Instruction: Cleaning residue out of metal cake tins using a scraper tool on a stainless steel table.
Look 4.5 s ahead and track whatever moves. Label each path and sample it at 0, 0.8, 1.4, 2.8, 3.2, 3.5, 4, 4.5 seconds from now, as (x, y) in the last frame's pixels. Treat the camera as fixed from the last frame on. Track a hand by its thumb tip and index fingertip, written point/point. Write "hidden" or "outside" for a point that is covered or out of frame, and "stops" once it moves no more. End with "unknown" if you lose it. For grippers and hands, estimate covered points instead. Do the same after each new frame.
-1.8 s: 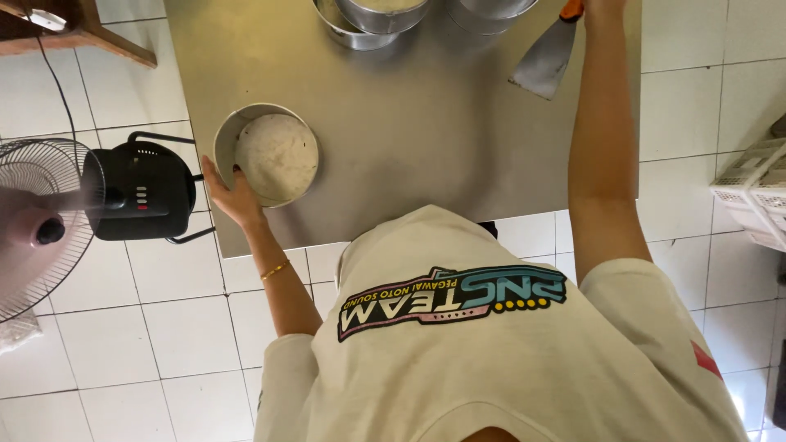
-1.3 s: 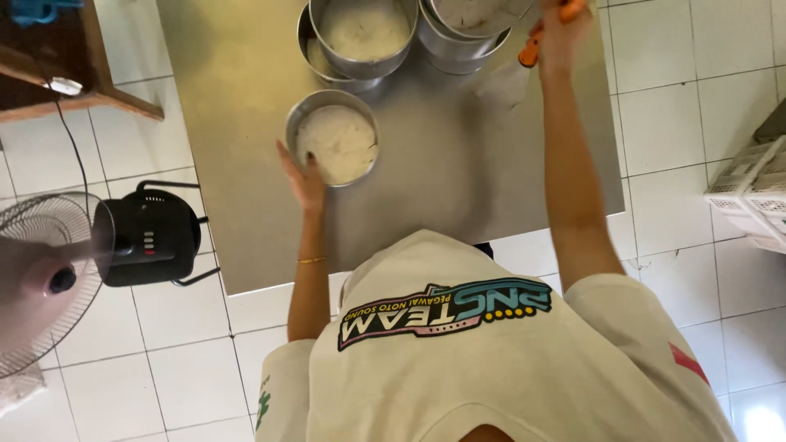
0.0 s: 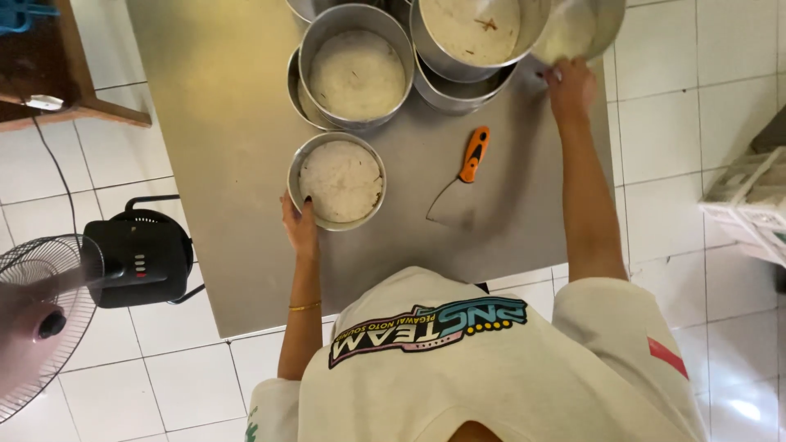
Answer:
orange-handled scraper: (465, 179) (476, 147) (495, 183) (374, 166) (372, 188) (388, 175) (393, 179) (370, 175)
round metal cake tin: (336, 180) (204, 230) (313, 216) (287, 192) (302, 187) (317, 187) (323, 203) (299, 187)
round metal cake tin with brown crumbs: (575, 22) (335, 228) stops
left hand: (309, 201)/(293, 184) (180, 283)/(171, 253) (289, 235)/(266, 208) (283, 240)/(250, 205) (302, 238)/(275, 209) (310, 236)/(291, 217) (295, 233)/(271, 226) (289, 231)/(263, 212)
right hand: (546, 70)/(557, 68) (453, 183)/(461, 161) (485, 200)/(500, 183) (386, 236)/(395, 202) (408, 224)/(406, 202) (402, 215)/(405, 191) (399, 221)/(394, 201) (378, 235)/(372, 217)

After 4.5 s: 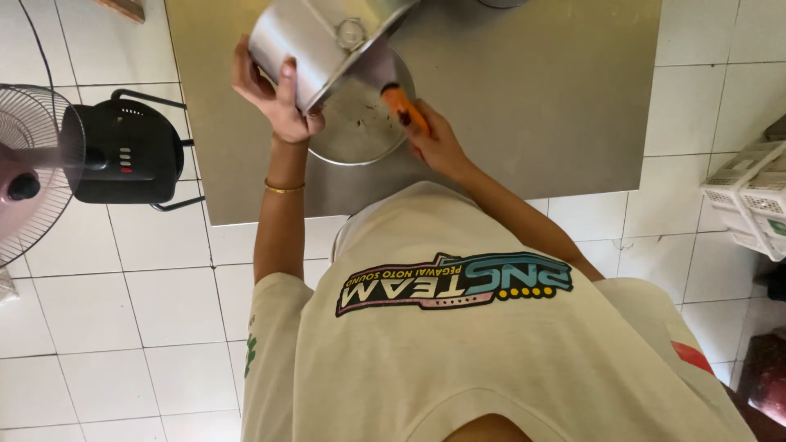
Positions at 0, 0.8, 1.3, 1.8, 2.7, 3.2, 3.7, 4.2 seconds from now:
orange-handled scraper: (389, 91) (418, 96) (409, 102) (410, 114) (397, 109) (408, 68) (407, 88) (461, 131)
round metal cake tin: (329, 39) (345, 51) (354, 42) (354, 45) (329, 70) (326, 52) (321, 58) (284, 61)
left hand: (311, 98)/(288, 59) (320, 104)/(311, 76) (326, 95)/(321, 60) (313, 95)/(306, 76) (301, 37)/(284, 5) (308, 55)/(305, 0) (295, 77)/(307, 5) (297, 106)/(294, 103)
right hand: (401, 130)/(394, 114) (428, 129)/(421, 104) (423, 130)/(414, 113) (426, 129)/(419, 110) (430, 132)/(408, 104) (428, 98)/(425, 85) (425, 129)/(421, 107) (478, 154)/(477, 129)

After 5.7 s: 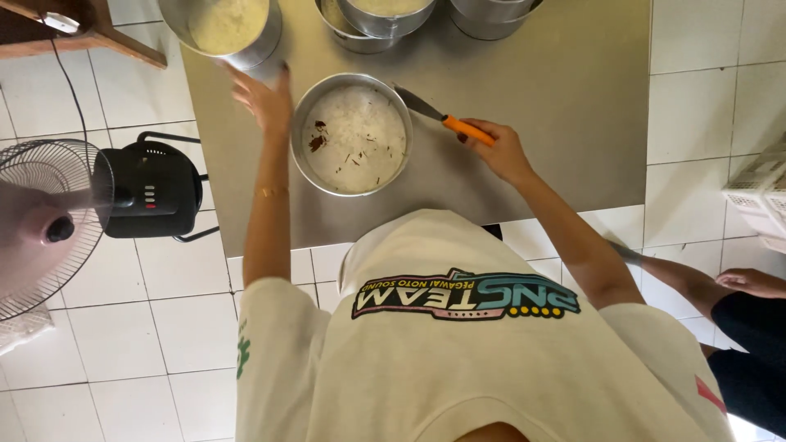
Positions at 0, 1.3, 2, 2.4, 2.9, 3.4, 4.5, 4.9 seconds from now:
orange-handled scraper: (445, 120) (442, 125) (418, 160) (404, 147) (428, 82) (429, 85) (422, 97) (393, 130)
round metal cake tin: (386, 10) (381, 90) (370, 102) (357, 99) (340, 96) (341, 98) (343, 100) (352, 98)
left hand: (286, 66)/(222, 65) (330, 103)/(299, 64) (314, 145)/(289, 91) (319, 138)/(284, 92) (321, 134)/(274, 96) (318, 135)/(274, 94) (311, 138)/(266, 97) (313, 123)/(282, 90)
right hand: (464, 139)/(462, 121) (465, 164)/(464, 136) (416, 199)/(438, 182) (408, 183)/(432, 160) (445, 120)/(473, 107) (451, 119)/(478, 105) (439, 129)/(463, 115) (403, 168)/(418, 151)

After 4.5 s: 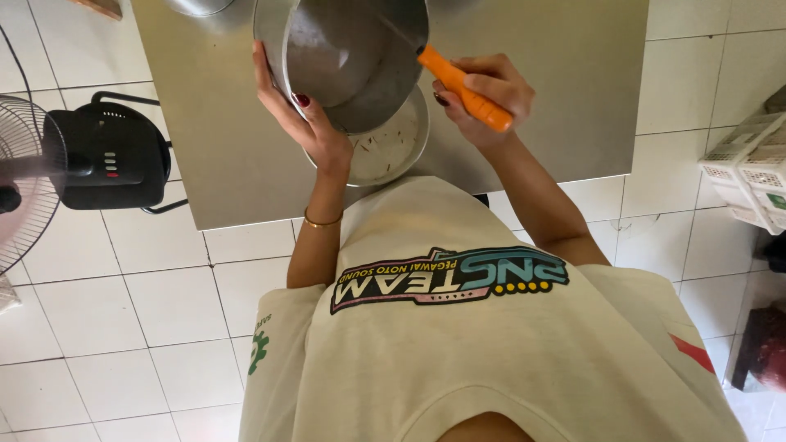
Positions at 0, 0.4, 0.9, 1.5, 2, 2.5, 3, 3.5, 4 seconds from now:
orange-handled scraper: (427, 56) (394, 94) (408, 24) (410, 43) (419, 40) (428, 39) (437, 61) (438, 49) (431, 48)
round metal cake tin: (344, 52) (351, 52) (350, 59) (348, 64) (359, 72) (362, 69) (369, 74) (373, 85) (369, 80)
left hand: (305, 99)/(254, 51) (307, 84)/(271, 46) (295, 66)/(271, 30) (282, 57)/(267, 15) (303, 57)/(288, 28) (306, 58)/(289, 27) (310, 57)/(297, 24) (321, 59)/(310, 32) (315, 59)/(303, 31)
right hand: (444, 94)/(472, 77) (403, 137)/(421, 118) (441, 73)/(451, 39) (442, 91)/(445, 66) (453, 80)/(462, 53) (458, 78)/(470, 54) (461, 93)/(471, 70) stops

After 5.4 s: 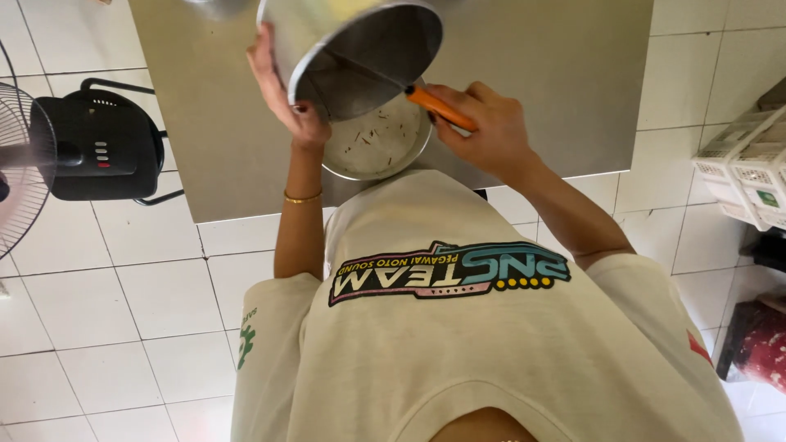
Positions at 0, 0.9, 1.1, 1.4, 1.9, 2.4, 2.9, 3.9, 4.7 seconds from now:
orange-handled scraper: (409, 91) (450, 93) (451, 99) (465, 84) (570, 20) (559, 24) (498, 45) (414, 55) (405, 53)
round metal cake tin: (352, 47) (388, 125) (388, 118) (387, 112) (186, 29) (243, 62) stops
round metal cake tin: hidden hidden hidden hidden outside outside outside (420, 28) (411, 33)
left hand: (298, 107)/(262, 33) (377, 158)/(394, 167) (380, 158)/(394, 164) (378, 148)/(395, 156) (179, 82)/(126, 60) (270, 20)/(255, 1) unknown
right hand: (435, 117)/(430, 87) (491, 105)/(488, 87) (489, 110)/(483, 87) (489, 114)/(487, 93) (589, 61)/(601, 34) (580, 59)/(595, 37) (522, 78)/(525, 51) (426, 105)/(444, 63) (413, 101)/(428, 58)

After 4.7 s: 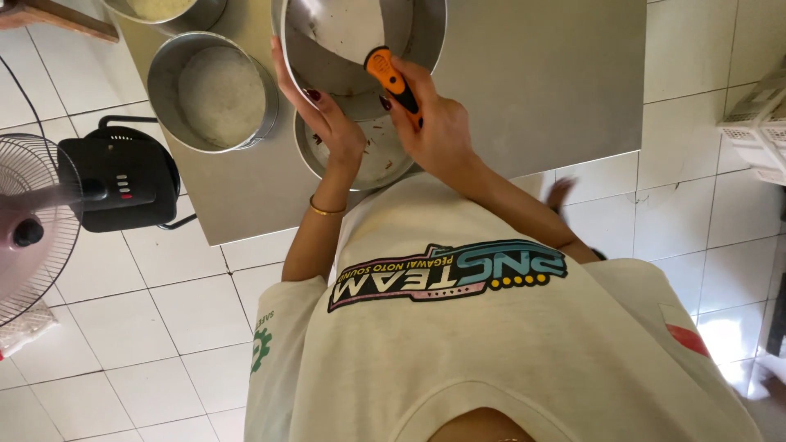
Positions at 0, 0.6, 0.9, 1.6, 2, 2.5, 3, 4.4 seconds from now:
orange-handled scraper: (376, 59) (370, 56) (370, 60) (381, 67) (384, 64) (396, 62) (418, 57) (411, 93)
round metal cake tin: (360, 44) (355, 37) (356, 41) (368, 38) (376, 42) (365, 52) (369, 108) (382, 141)
left hand: (316, 94)/(273, 46) (325, 96)/(279, 54) (317, 98)/(273, 52) (325, 93)/(287, 53) (331, 97)/(292, 56) (303, 69)/(281, 34) (295, 66)/(329, 70) (335, 81)/(356, 86)
right hand: (391, 105)/(399, 61) (375, 106)/(393, 48) (377, 111)/(391, 46) (389, 107)/(403, 48) (390, 108)/(403, 50) (419, 96)/(419, 51) (460, 51)/(436, 48) (458, 85)/(424, 77)

